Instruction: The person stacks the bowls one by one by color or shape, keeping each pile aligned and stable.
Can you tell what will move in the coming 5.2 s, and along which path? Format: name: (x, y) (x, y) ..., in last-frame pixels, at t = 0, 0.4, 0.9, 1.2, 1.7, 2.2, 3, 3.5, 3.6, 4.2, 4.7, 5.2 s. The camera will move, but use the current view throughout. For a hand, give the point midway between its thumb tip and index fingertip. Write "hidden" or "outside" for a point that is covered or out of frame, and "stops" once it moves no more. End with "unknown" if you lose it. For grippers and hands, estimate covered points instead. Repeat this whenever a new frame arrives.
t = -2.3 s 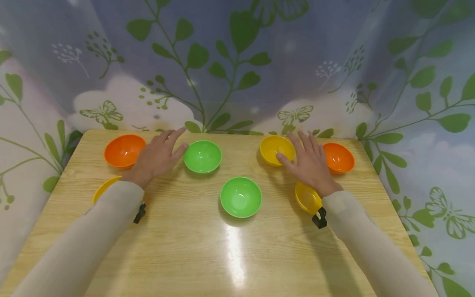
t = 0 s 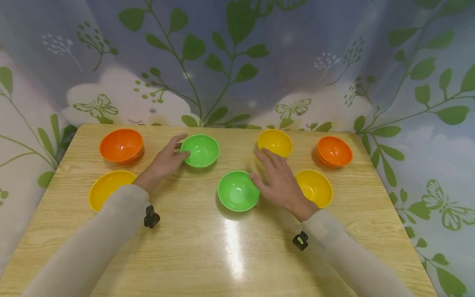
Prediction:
green plastic bowl: (200, 151) (200, 150) (199, 151) (198, 151) (198, 155) (202, 159) (215, 164) (220, 168) (221, 170) (228, 177) (232, 182) (233, 184)
left hand: (191, 142) (190, 144) (189, 145) (187, 145) (187, 149) (191, 151) (203, 153) (208, 156) (209, 157) (217, 164) (222, 166) (223, 169)
right hand: (253, 161) (249, 166) (246, 170) (246, 172) (243, 176) (245, 177) (248, 178) stops

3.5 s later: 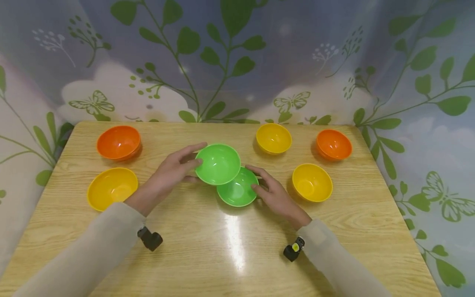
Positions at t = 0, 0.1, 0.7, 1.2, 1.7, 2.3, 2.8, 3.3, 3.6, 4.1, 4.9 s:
green plastic bowl: (218, 164) (220, 166) (227, 173) (230, 178) (232, 180) (234, 182) stops
left hand: (206, 152) (207, 154) (215, 160) (220, 162) (221, 165) stops

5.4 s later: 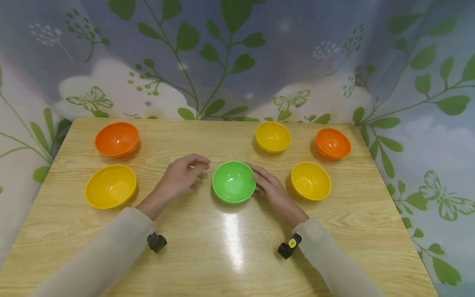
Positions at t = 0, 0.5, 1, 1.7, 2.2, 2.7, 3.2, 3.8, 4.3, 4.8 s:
left hand: (208, 164) (196, 161) (182, 157) (163, 155) (148, 152) (130, 150) (106, 149) (106, 161) (110, 164) (115, 168)

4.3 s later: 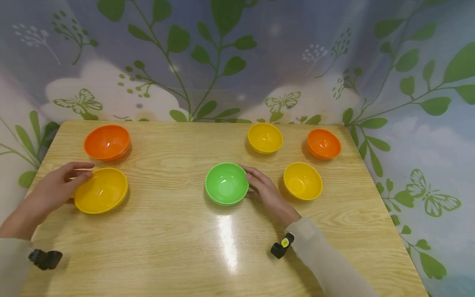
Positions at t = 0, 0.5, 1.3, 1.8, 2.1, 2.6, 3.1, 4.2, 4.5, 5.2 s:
yellow plastic bowl: (101, 191) (101, 191) (113, 187) (127, 186) (137, 185) (154, 182) (171, 179) (194, 174) (201, 175) (213, 175)
left hand: (100, 167) (105, 171) (113, 171) (125, 169) (134, 167) (150, 164) (165, 161) (188, 156) (195, 157) (208, 158)

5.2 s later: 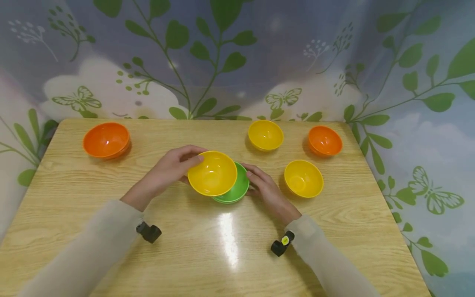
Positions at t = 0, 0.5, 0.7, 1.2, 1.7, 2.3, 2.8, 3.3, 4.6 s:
yellow plastic bowl: (212, 173) (218, 176) (219, 176) (222, 176) (225, 178) stops
left hand: (208, 155) (213, 157) (215, 157) (215, 159) (219, 161) stops
right hand: (243, 167) (243, 167) (243, 167) (243, 167) (244, 167) (244, 167) (244, 168) (244, 167) (274, 149)

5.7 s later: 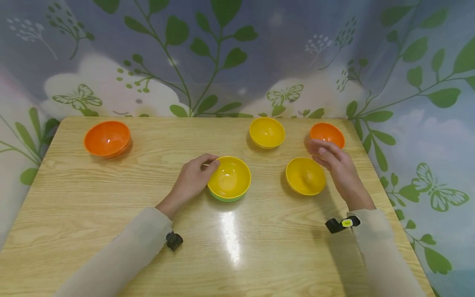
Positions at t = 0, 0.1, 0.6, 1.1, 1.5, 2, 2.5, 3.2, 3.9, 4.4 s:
yellow plastic bowl: (306, 177) (306, 177) (306, 177) (306, 177) (306, 177) (303, 176) (298, 173) (291, 167) (284, 160) (278, 158)
right hand: (310, 145) (311, 145) (310, 150) (309, 158) (308, 162) (308, 162) (305, 160) (300, 154) (293, 148) (288, 145)

